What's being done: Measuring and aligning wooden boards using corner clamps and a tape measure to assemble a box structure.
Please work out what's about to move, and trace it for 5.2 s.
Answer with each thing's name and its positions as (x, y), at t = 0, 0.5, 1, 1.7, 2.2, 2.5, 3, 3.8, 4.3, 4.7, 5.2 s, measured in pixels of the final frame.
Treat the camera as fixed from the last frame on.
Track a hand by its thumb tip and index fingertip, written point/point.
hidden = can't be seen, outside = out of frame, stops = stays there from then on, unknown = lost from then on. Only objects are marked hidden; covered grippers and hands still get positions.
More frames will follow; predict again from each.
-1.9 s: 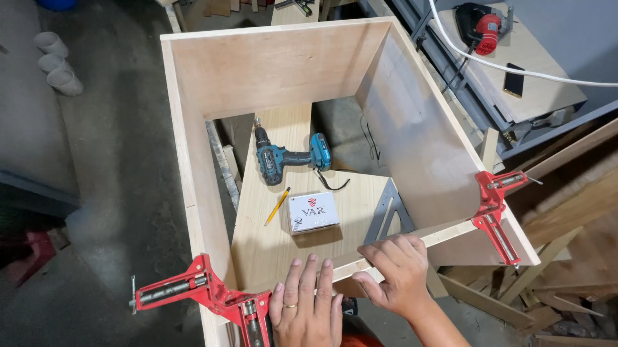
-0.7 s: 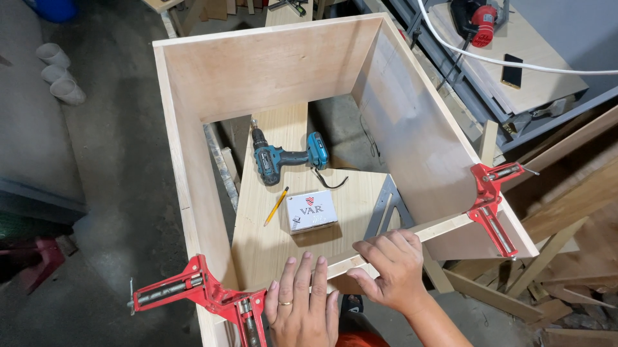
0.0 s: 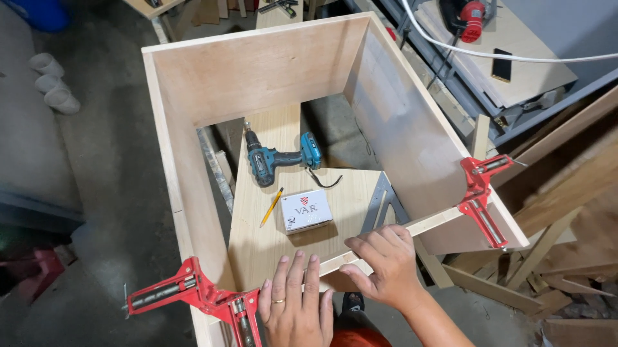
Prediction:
left hand: (329, 289)/(314, 257) (335, 301)/(327, 282) (338, 313)/(334, 297) (358, 297)/(364, 289) (403, 329)/(414, 325) (441, 334)/(438, 323) (559, 325)/(558, 313) (521, 282)/(509, 242) (508, 282)/(500, 243) (507, 280)/(499, 242) (508, 283)/(492, 249)
right hand: (343, 267)/(349, 246) (356, 263)/(355, 250) (300, 187)/(290, 179) (337, 185)/(337, 181) (405, 230)/(394, 214) (463, 280)/(453, 254) (584, 291)/(567, 264) (557, 290)/(541, 274) (553, 297)/(536, 281) (554, 301)/(540, 287) (547, 300)/(534, 286)

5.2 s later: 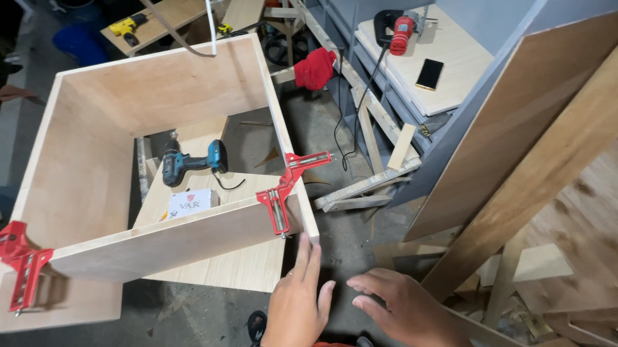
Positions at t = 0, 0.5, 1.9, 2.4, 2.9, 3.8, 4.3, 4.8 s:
left hand: (332, 283)/(318, 246) (231, 330)/(219, 312) outside unknown
right hand: (354, 302)/(350, 287) (267, 328)/(262, 312) (87, 248)/(109, 254) (79, 259)/(107, 252) (11, 243)/(53, 235) (68, 110)/(91, 102) (83, 96)/(94, 87) (111, 70)/(122, 61)

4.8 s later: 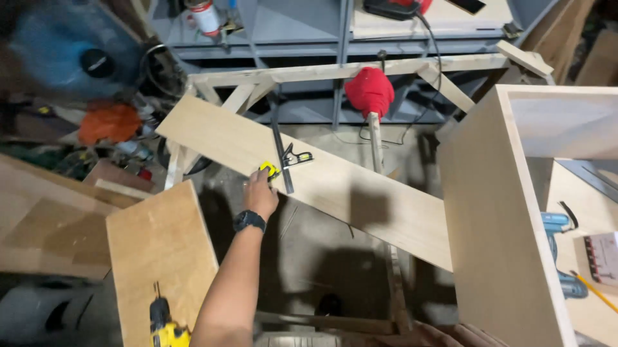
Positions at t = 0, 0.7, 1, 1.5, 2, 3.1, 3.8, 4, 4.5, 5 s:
yellow and black tape measure: (268, 171) (282, 175) outside outside outside outside outside outside outside outside
left hand: (274, 189)/(268, 170) (285, 177)/(277, 171) outside outside outside outside outside outside outside outside
right hand: (427, 346)/(411, 320) outside/(406, 336) outside outside outside outside outside outside outside outside

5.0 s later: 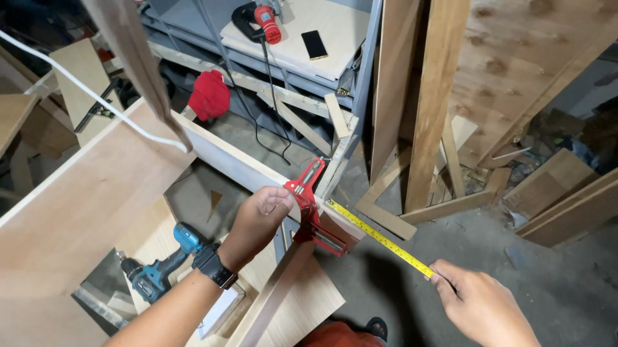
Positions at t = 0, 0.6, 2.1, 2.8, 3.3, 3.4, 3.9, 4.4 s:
yellow and black tape measure: (450, 284) (442, 284) (440, 270) stops
left hand: (291, 202)/(293, 199) (305, 206)/(296, 204) (320, 201)/(310, 206) stops
right hand: (440, 281)/(435, 291) (431, 278)/(422, 289) (431, 266)/(421, 278) stops

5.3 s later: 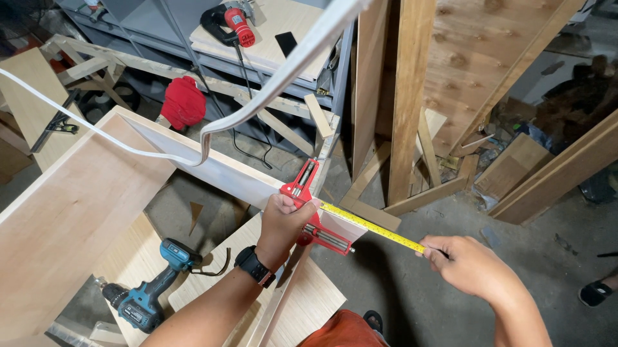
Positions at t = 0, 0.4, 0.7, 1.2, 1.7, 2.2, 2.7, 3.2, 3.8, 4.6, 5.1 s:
yellow and black tape measure: (444, 257) (443, 257) (444, 256) (445, 254) (450, 254) (474, 252) (471, 266) (462, 271) (458, 301) outside outside
left hand: (319, 201)/(296, 209) (319, 201)/(299, 206) (314, 197)/(291, 208) (308, 194)/(294, 216) (308, 193)/(298, 223) (306, 195)/(301, 214) (316, 197)/(296, 203) (316, 196)/(298, 200) (295, 213)/(298, 221) outside unknown
right hand: (431, 251)/(425, 267) (433, 251)/(425, 266) (432, 250)/(424, 267) (434, 248)/(426, 264) (437, 251)/(429, 266) (437, 250)/(434, 263) (433, 248)/(432, 266) (432, 250)/(425, 267) (428, 265)/(431, 286) outside unknown

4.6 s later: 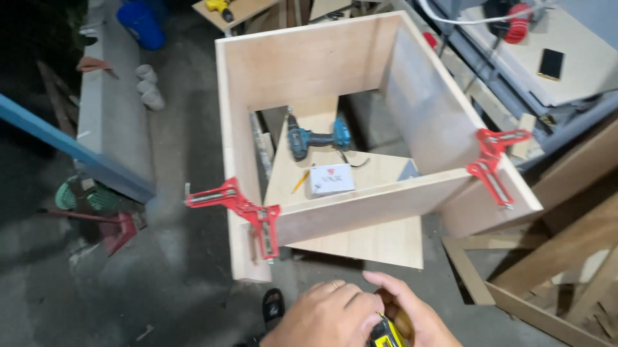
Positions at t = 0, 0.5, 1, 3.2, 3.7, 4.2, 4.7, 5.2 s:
yellow and black tape measure: (385, 334) (195, 231) (90, 173) (304, 23) (296, 32) hidden hidden hidden

